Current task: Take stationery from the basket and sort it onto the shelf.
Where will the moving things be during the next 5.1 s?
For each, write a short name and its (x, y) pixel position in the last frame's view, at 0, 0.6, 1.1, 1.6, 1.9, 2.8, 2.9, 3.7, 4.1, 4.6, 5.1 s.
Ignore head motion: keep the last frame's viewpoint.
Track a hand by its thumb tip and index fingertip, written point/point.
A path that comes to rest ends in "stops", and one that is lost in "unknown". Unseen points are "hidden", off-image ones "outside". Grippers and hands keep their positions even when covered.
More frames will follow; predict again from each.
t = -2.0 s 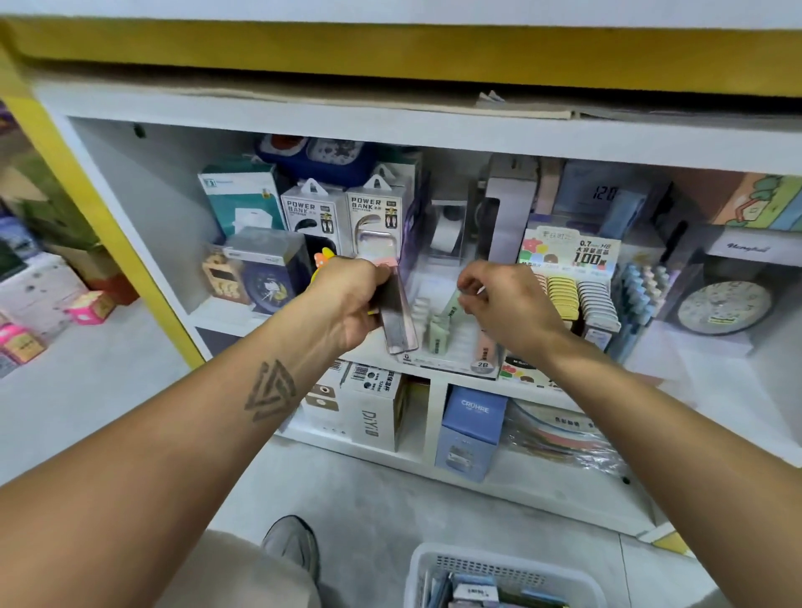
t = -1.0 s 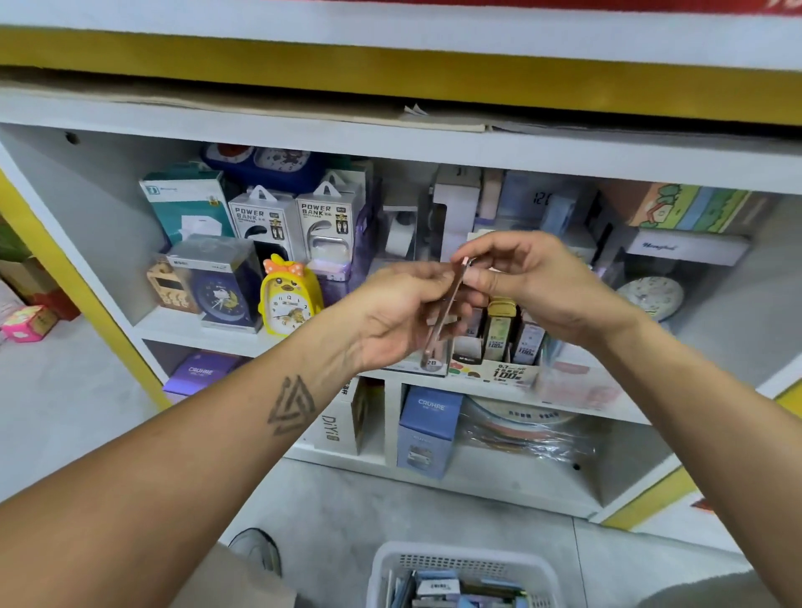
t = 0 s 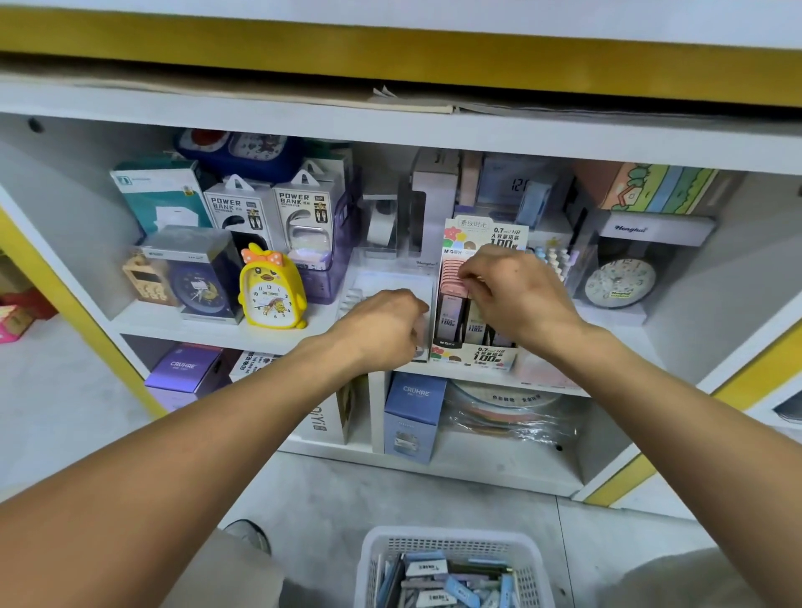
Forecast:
bunch of pastel pens and refill cases: hidden hidden hidden hidden hidden outside outside outside outside (441, 604) (430, 569)
left hand: (403, 331)/(414, 321) (434, 560)/(432, 543) outside/(419, 562) outside/(437, 586) outside/(443, 585) outside outside outside outside outside/(467, 607) (446, 568)/(441, 545)
right hand: (471, 276)/(467, 282) (496, 577)/(481, 559) outside outside outside outside/(498, 583) outside/(495, 579) (474, 590)/(475, 548) (478, 548)/(464, 556) (484, 520)/(465, 529) outside

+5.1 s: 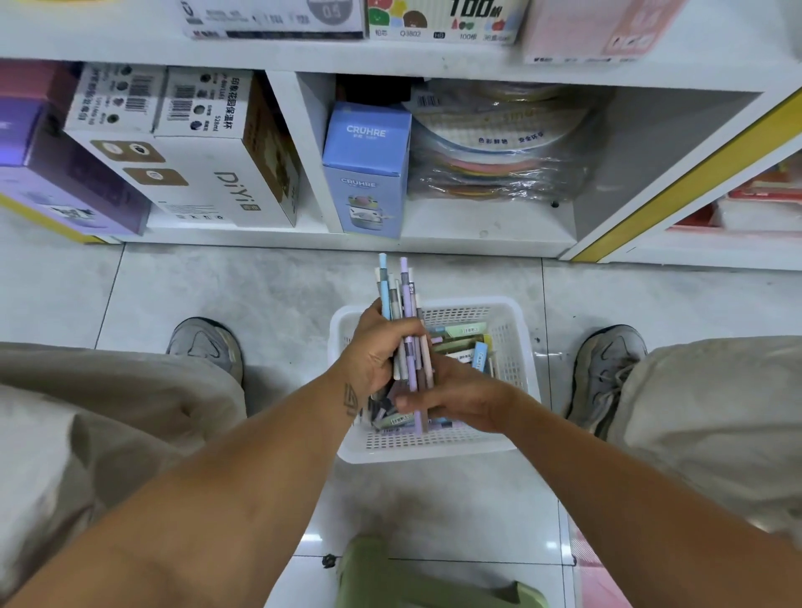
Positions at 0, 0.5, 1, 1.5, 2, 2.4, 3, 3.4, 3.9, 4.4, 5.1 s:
bunch of pastel pens and refill cases: (405, 338) (384, 331) (374, 308) (406, 163) outside outside outside outside outside outside outside
purple pen: hidden hidden (453, 327) (522, 162) outside outside outside outside hidden hidden hidden
peach pen: hidden hidden hidden (495, 211) outside outside outside outside outside outside outside
pale pink pen: hidden hidden hidden (420, 253) (476, 39) outside outside outside outside outside outside
purple pen: (409, 328) (390, 309) (384, 286) (420, 148) outside outside outside outside outside outside outside
left hand: (422, 335)/(417, 315) (408, 325)/(406, 311) (398, 310)/(391, 285) (472, 180)/(473, 149) outside outside outside outside outside outside outside
right hand: (398, 401)/(391, 377) (436, 403)/(448, 416) (447, 339)/(448, 354) (481, 135)/(464, 163) outside outside outside outside outside outside outside

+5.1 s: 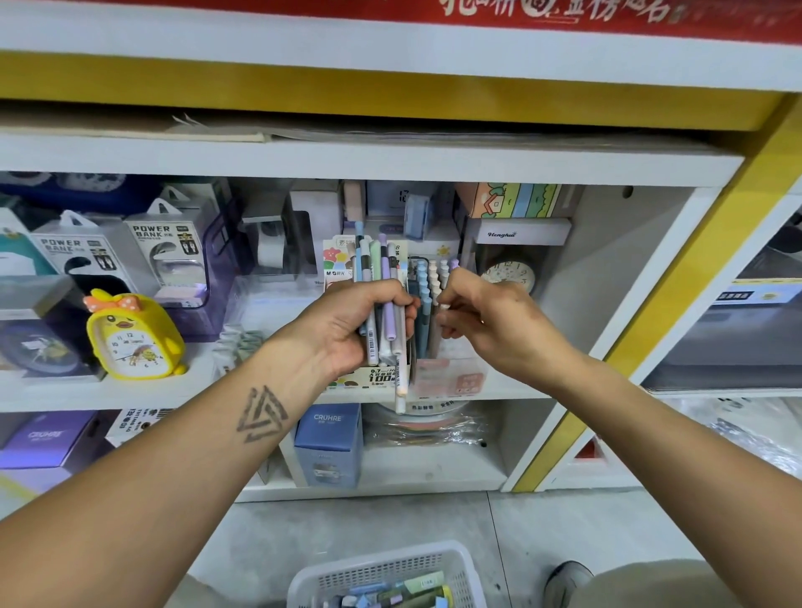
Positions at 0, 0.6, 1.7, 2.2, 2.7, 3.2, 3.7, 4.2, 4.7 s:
bunch of pastel pens and refill cases: (380, 301) (395, 309) (371, 302) (384, 303) (379, 304) (375, 302) (374, 303) (364, 290) (310, 270)
pale pink pen: (401, 351) (412, 357) (436, 326) hidden hidden hidden hidden hidden hidden
grey pen: hidden hidden hidden (413, 351) (458, 314) (459, 296) (448, 315) hidden hidden
white lead refill case: hidden hidden hidden hidden hidden hidden hidden (398, 316) (370, 297)
purple pen: (387, 291) (403, 301) (383, 295) (395, 296) (391, 299) (388, 295) (387, 294) (378, 283) (326, 270)
left hand: (410, 309)/(415, 305) (430, 329)/(436, 313) (409, 306)/(405, 293) (424, 315)/(421, 297) (417, 315)/(419, 302) (414, 309)/(412, 298) (412, 307)/(412, 296) (401, 284)/(402, 280) (346, 269)/(337, 250)
right hand: (445, 315)/(449, 310) (420, 286)/(425, 294) (442, 308)/(447, 301) (425, 290)/(424, 293) (481, 257)/(480, 260) (471, 265)/(473, 260) (455, 289)/(457, 292) (409, 297)/(423, 289) (381, 313)/(377, 287)

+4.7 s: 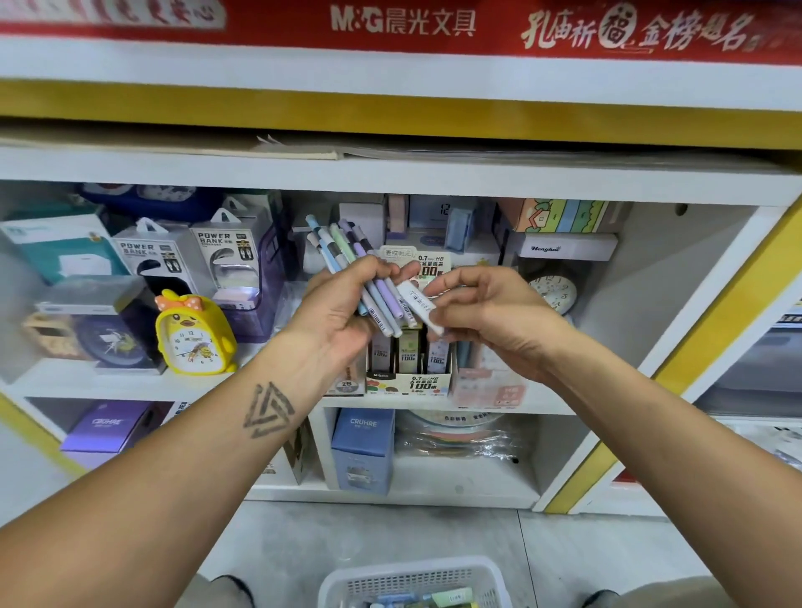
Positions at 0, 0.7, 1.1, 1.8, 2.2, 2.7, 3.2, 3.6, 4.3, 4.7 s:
bunch of pastel pens and refill cases: (363, 278) (259, 297) (210, 312) (197, 331) (217, 327) (304, 309) (388, 307) (425, 315) (428, 324) (428, 322)
white lead refill case: (420, 306) (350, 321) (312, 313) (282, 326) hidden hidden hidden hidden hidden hidden
grey pen: hidden hidden hidden hidden (241, 338) (362, 316) (512, 307) (501, 319) hidden hidden
purple pen: (378, 278) (274, 299) (229, 315) (216, 334) (233, 324) (324, 308) (413, 301) (454, 305) (462, 325) (534, 300)
left hand: (399, 279)/(389, 260) (286, 303)/(281, 290) (239, 319)/(238, 301) (223, 339)/(228, 319) (250, 333)/(258, 325) (343, 319)/(356, 313) (419, 304)/(417, 298) (462, 312)/(470, 307) (471, 316)/(485, 312) (467, 315)/(476, 311)
right hand: (430, 321)/(426, 296) (366, 312)/(357, 293) (323, 297)/(318, 281) (297, 314)/(294, 315) (288, 300)/(271, 294) (374, 265)/(368, 259) (528, 241)/(526, 243) (511, 283)/(510, 284) (489, 273)/(482, 273) (548, 252)/(544, 246)

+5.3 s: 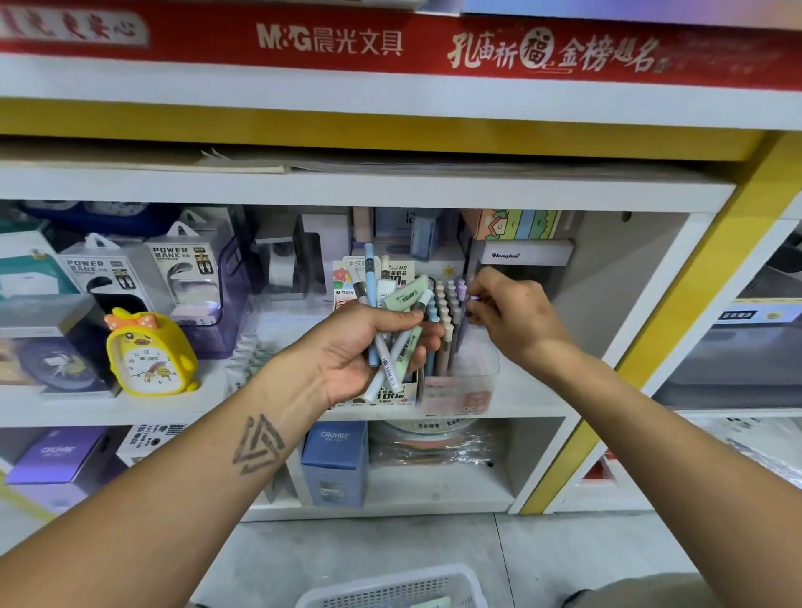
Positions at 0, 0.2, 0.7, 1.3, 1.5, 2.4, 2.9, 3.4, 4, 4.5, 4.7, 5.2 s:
bunch of pastel pens and refill cases: (388, 332) (388, 335) (382, 337) (233, 331) (195, 337) (167, 346) (206, 336) (253, 330) (211, 331) (217, 335) (219, 331) (200, 339)
green lead refill case: (407, 295) (408, 297) (417, 282) (336, 306) (308, 322) (269, 354) hidden hidden hidden hidden hidden hidden
green lead refill case: (402, 351) (403, 355) (401, 353) hidden hidden hidden hidden (277, 353) (268, 320) (262, 295) (263, 275) (285, 311)
left hand: (424, 326)/(433, 320) (425, 329)/(435, 324) (423, 336)/(434, 329) (270, 312)/(280, 311) (224, 316)/(232, 309) (197, 325)/(207, 321) (229, 315)/(243, 315) (262, 307)/(261, 300) (220, 313)/(228, 312) (231, 315)/(239, 313) (237, 314)/(243, 313) (207, 319)/(211, 316)
right hand: (473, 296)/(471, 297) (478, 299)/(463, 293) (440, 276)/(440, 276) (352, 283)/(348, 275) (313, 296)/(312, 287) (287, 337)/(269, 340) (218, 347)/(208, 335) (266, 324)/(271, 323) (279, 298)/(277, 293) (265, 306)/(266, 281) (257, 282)/(248, 280) (298, 305)/(277, 288)

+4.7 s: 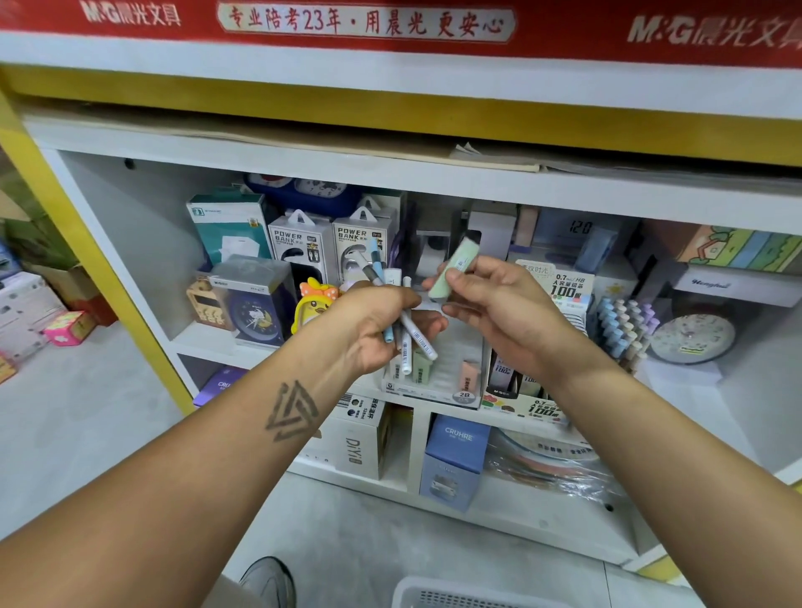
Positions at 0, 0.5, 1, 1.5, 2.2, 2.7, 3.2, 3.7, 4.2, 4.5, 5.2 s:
bunch of pastel pens and refill cases: (401, 316) (379, 319) (367, 316) (378, 318) (472, 329) (543, 345) (564, 362) (571, 363) (583, 370) (594, 376) (586, 371)
green lead refill case: (454, 270) (451, 306) (433, 326) hidden hidden hidden hidden hidden hidden hidden hidden
grey pen: hidden hidden hidden hidden (525, 341) (684, 345) (672, 349) (660, 350) hidden hidden hidden
pale pink pen: hidden hidden hidden hidden hidden hidden hidden hidden (602, 344) (622, 350) (637, 339)
left hand: (420, 302)/(425, 303) (389, 302)/(390, 300) (383, 302)/(385, 299) (403, 308)/(406, 305) (512, 323)/(528, 331) (581, 346)/(577, 343) (607, 368)/(603, 371) (614, 370)/(612, 370) (626, 383)/(629, 383) (636, 394)/(644, 392) (635, 390)/(645, 392)
right hand: (448, 275)/(437, 272) (467, 302)/(447, 282) (462, 322)/(439, 304) (449, 316)/(426, 303) (563, 289)/(552, 281) (720, 287)/(714, 281) (704, 324)/(699, 319) (695, 326)/(686, 334) (697, 351)/(655, 307) (653, 312)/(640, 293) (683, 294)/(684, 288)

